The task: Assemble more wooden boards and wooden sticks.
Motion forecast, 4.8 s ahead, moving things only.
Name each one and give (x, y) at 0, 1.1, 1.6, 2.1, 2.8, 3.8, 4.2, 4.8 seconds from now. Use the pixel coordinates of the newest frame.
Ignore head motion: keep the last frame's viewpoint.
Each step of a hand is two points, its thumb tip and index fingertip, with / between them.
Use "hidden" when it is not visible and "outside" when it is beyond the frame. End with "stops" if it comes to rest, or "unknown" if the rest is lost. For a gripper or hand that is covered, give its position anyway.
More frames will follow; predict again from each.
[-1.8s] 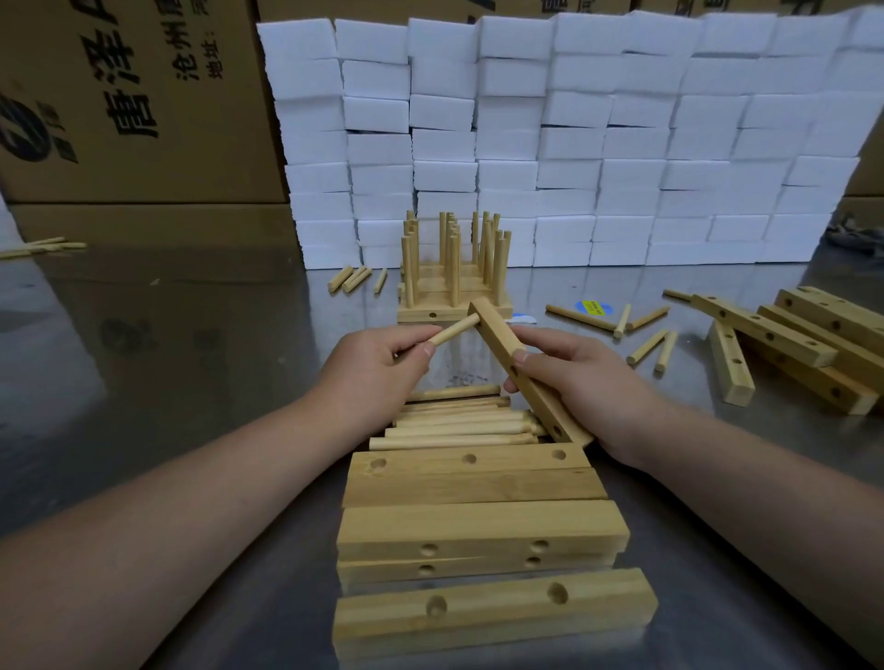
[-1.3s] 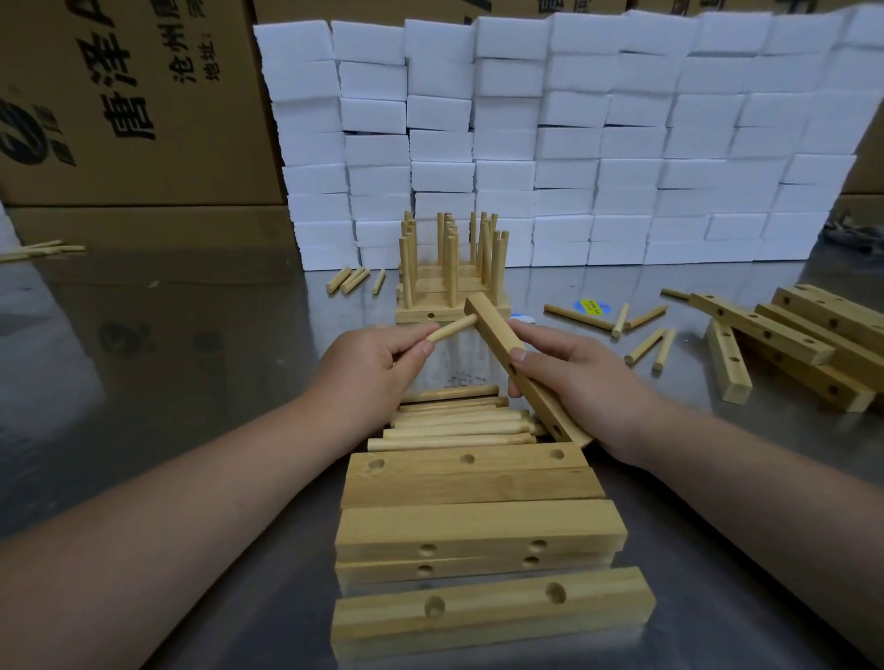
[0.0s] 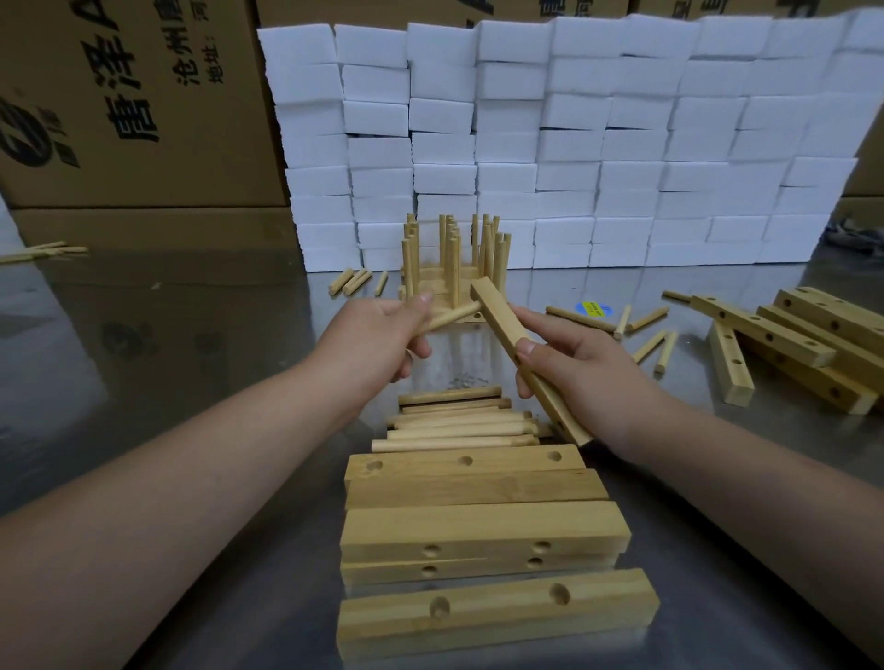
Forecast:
wooden bar with holes: (530, 362) (551, 330) (541, 334) (538, 335) (557, 326) (571, 316) (582, 305) (573, 288)
round wooden stick: (445, 319) (479, 255) (456, 267) (448, 265) (475, 260) (508, 239) (516, 228) (489, 217)
round wooden stick: hidden (495, 334) (487, 329) (491, 330) (494, 319) (507, 294) (517, 283) (499, 286)
left hand: (422, 283)/(440, 322) (463, 337)/(469, 347) (466, 324)/(486, 303) (477, 324)/(489, 316) (486, 307)/(478, 293) (499, 348)/(524, 341) (515, 361)/(548, 350) (525, 358)/(531, 372)
right hand: (514, 334)/(494, 295) (549, 302)/(526, 267) (539, 304)/(513, 258) (534, 302)/(507, 253) (562, 291)/(535, 269) (574, 296)/(542, 315) (581, 291)/(549, 295) (573, 275)/(553, 236)

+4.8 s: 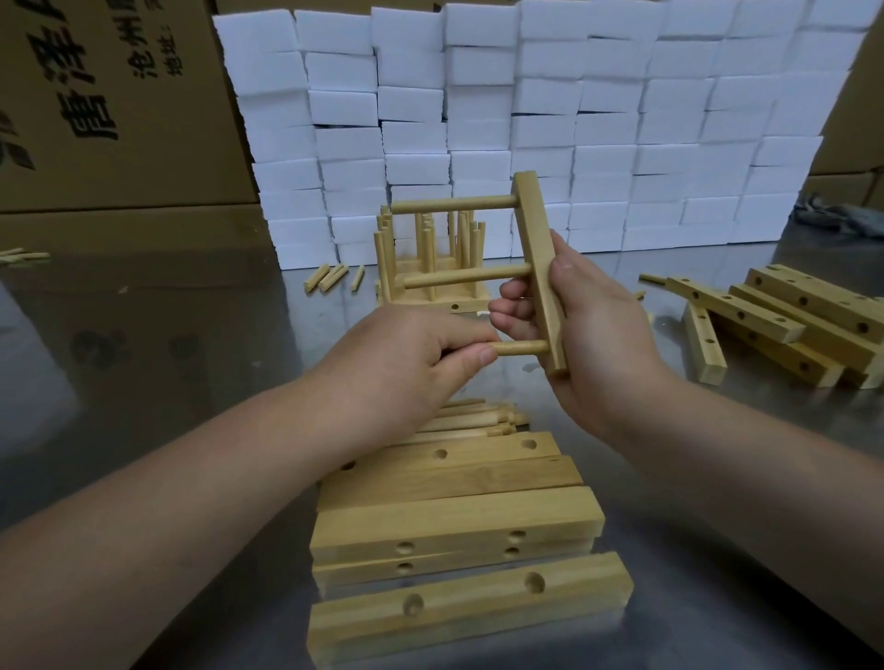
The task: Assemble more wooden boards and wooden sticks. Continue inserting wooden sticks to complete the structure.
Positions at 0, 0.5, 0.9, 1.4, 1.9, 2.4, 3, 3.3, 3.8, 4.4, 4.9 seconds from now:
wooden bar with holes: (540, 273) (542, 272) (530, 274) (517, 284) (434, 328) (424, 344) (440, 316) stops
round wooden stick: (454, 204) (456, 190) (478, 166) (587, 178) (490, 261) (476, 289) (485, 267) stops
round wooden stick: (467, 275) (468, 269) (460, 247) (510, 208) (431, 272) (418, 298) (437, 274) stops
round wooden stick: (495, 348) (506, 358) (450, 336) (426, 232) (360, 280) (356, 299) (384, 275) stops
left hand: (497, 347)/(505, 361) (496, 337)/(503, 382) (466, 308)/(457, 328) (445, 302)/(433, 285) (377, 333)/(372, 318) (367, 342)/(355, 330) (392, 314)/(381, 320) (390, 310)/(383, 317) (386, 308)/(375, 306) (457, 387)/(471, 389) (422, 406)/(436, 414)
right hand: (544, 260)/(523, 222) (552, 259)/(527, 222) (534, 270)/(494, 293) (516, 285)/(503, 293) (502, 329)/(491, 345) (495, 337)/(483, 348) (498, 337)/(481, 345) (498, 338)/(481, 344) (500, 339)/(482, 342) (493, 337)/(480, 346) (391, 552)/(366, 456)

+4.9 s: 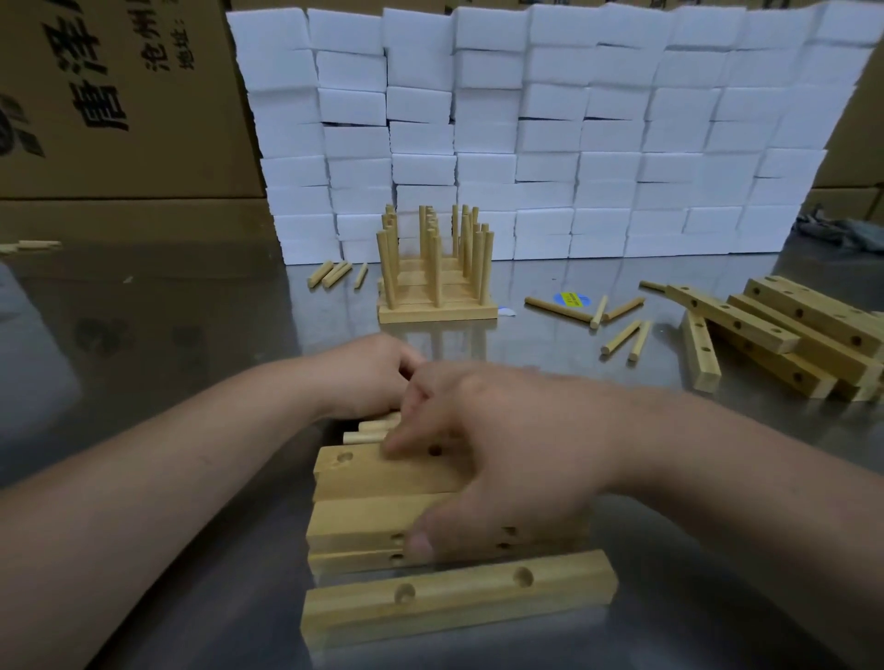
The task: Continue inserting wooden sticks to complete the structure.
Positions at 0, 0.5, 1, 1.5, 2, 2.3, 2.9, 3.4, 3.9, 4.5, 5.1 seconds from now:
wooden bar with holes: (442, 518) (441, 514) (437, 509) (519, 326) (531, 358) (528, 367) (523, 360) (519, 360) (551, 343) (546, 343) (534, 336)
round wooden stick: hidden (434, 377) (435, 377) (436, 361) (424, 331) (434, 334) (430, 322) (429, 319) (489, 273) (470, 281) (450, 275)
left hand: (419, 403)/(433, 411) (450, 387)/(459, 385) (447, 377)/(457, 381) (439, 352)/(442, 393) (417, 330)/(449, 312) (428, 334)/(450, 319) (425, 314)/(440, 327) (419, 301)/(441, 335) (440, 356)/(443, 369) (438, 321)/(449, 337) (469, 330)/(496, 322)
right hand: (384, 541)/(363, 449) (380, 520)/(372, 508) (380, 514)/(368, 493) (516, 277)/(484, 307) (496, 317)/(483, 287) (498, 359)/(474, 307) (488, 333)/(469, 291) (486, 324)/(469, 283) (547, 299)/(521, 296) (545, 312)/(513, 289) (524, 299)/(485, 288)

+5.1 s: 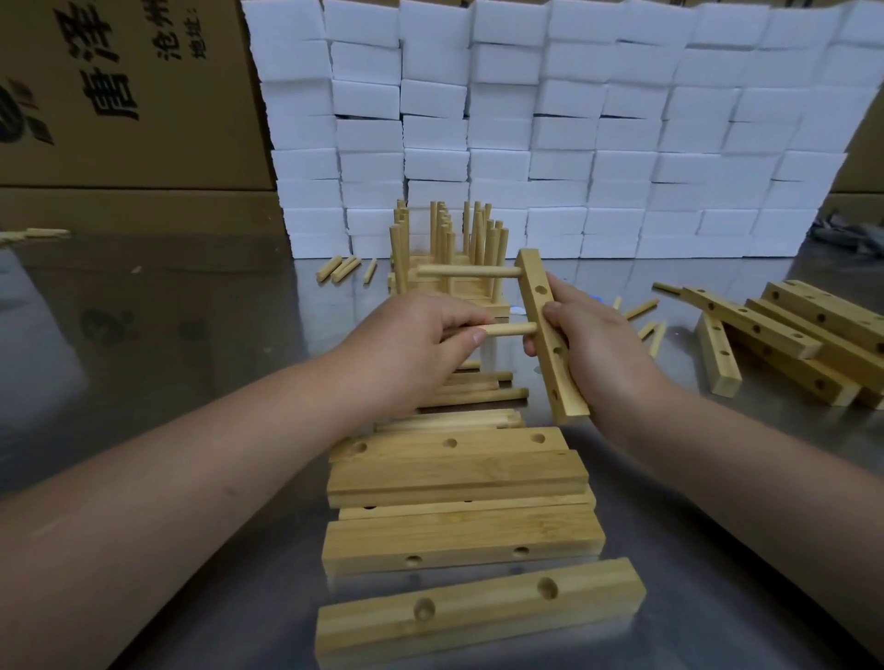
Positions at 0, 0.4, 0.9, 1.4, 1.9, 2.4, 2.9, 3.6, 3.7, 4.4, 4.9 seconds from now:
wooden bar with holes: (551, 336) (551, 333) (562, 324) (580, 325) (566, 331) (563, 332) (562, 333) (569, 319) (571, 317) (581, 300) (577, 285)
round wooden stick: (468, 271) (464, 266) (487, 246) (545, 252) (521, 257) (516, 259) (514, 263) (503, 245) (505, 247) (520, 223) (507, 199)
round wooden stick: (490, 330) (491, 328) (495, 304) (532, 289) (510, 301) (505, 305) (504, 309) (503, 297) (506, 296) (513, 277) (506, 275)
left hand: (486, 328)/(514, 320) (482, 311)/(503, 336) (482, 276)/(486, 267) (477, 391)/(477, 404) (483, 402)/(479, 418) (487, 401)/(492, 417) (489, 401)/(490, 419) (504, 358)/(542, 349) (514, 364)/(546, 348) (524, 349)/(548, 332) (527, 340)/(515, 378)
right hand: (542, 297)/(505, 285) (542, 286)/(506, 265) (559, 286)/(522, 269) (595, 299)/(576, 282) (572, 301)/(550, 287) (568, 305)/(539, 286) (568, 306)/(550, 283) (572, 287)/(540, 264) (575, 286)/(540, 268) (595, 267)/(577, 235) (584, 260)/(574, 217)

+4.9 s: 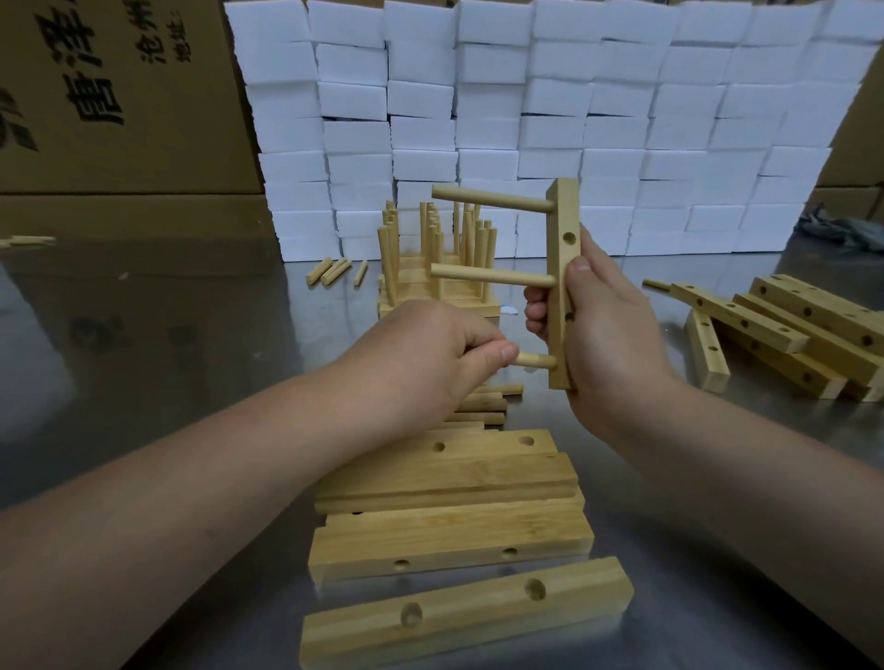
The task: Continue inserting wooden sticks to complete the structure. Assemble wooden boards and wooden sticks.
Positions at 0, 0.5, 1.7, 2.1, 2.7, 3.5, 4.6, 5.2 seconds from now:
wooden bar with holes: (564, 283) (565, 299) (440, 297) (432, 343) (437, 321) stops
round wooden stick: (493, 199) (507, 208) (479, 228) (480, 288) (488, 275) (491, 267) stops
round wooden stick: (493, 275) (504, 271) (420, 245) (423, 293) (437, 278) (444, 273) stops
round wooden stick: (511, 358) (506, 349) (355, 259) (367, 298) (383, 283) (393, 275) stops
round wooden stick: hidden hidden hidden hidden hidden (419, 363) (431, 340) (424, 329)
left hand: (515, 340)/(504, 378) (479, 292)/(498, 335) (381, 312)/(381, 303) (376, 340)/(369, 341) (392, 321)/(373, 311) (391, 302)/(384, 334) (413, 336)/(427, 352) (406, 332)/(416, 352)
right hand: (571, 258)/(560, 216) (579, 275)/(542, 259) (560, 285)/(518, 316) (544, 298)/(514, 319) (528, 304)/(506, 319) (518, 310)/(502, 320) (546, 340)/(537, 311) (400, 501)/(353, 416)

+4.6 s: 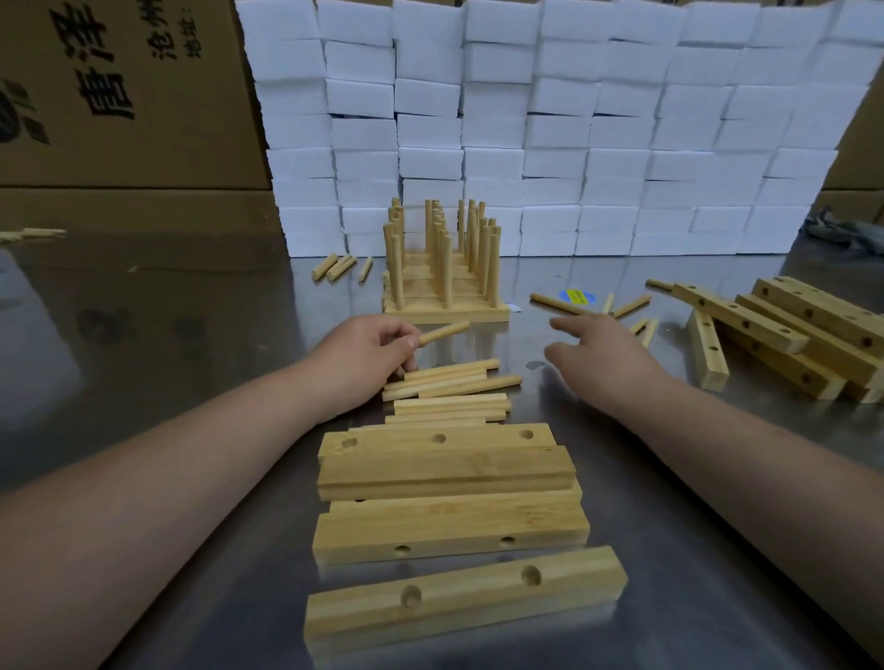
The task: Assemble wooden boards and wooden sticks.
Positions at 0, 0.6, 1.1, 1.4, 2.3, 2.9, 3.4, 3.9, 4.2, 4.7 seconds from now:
wooden bar with holes: (446, 470) (448, 464) (446, 398) (534, 308) (550, 345) (546, 365) (543, 366) (545, 366) (542, 358) (541, 358)
round wooden stick: (434, 336) (427, 325) (431, 325) (442, 341) (477, 362) (462, 329) (467, 326) (456, 321) (454, 308) (451, 307)
left hand: (417, 332)/(430, 348) (409, 327)/(419, 347) (414, 335)/(424, 350) (427, 338)/(438, 357) (458, 358)/(468, 379) (445, 331)/(460, 344) (447, 334)/(464, 347) (439, 325)/(454, 335) (438, 314)/(457, 294) (442, 304)/(449, 307)
right hand: (547, 338)/(539, 309) (402, 490)/(357, 407) (416, 403)/(397, 392) (517, 270)/(504, 268) (543, 312)/(520, 296) (521, 332)/(492, 300) (521, 326)/(492, 298) (517, 321)/(494, 291) (511, 309)/(492, 272) (503, 303)/(482, 270)

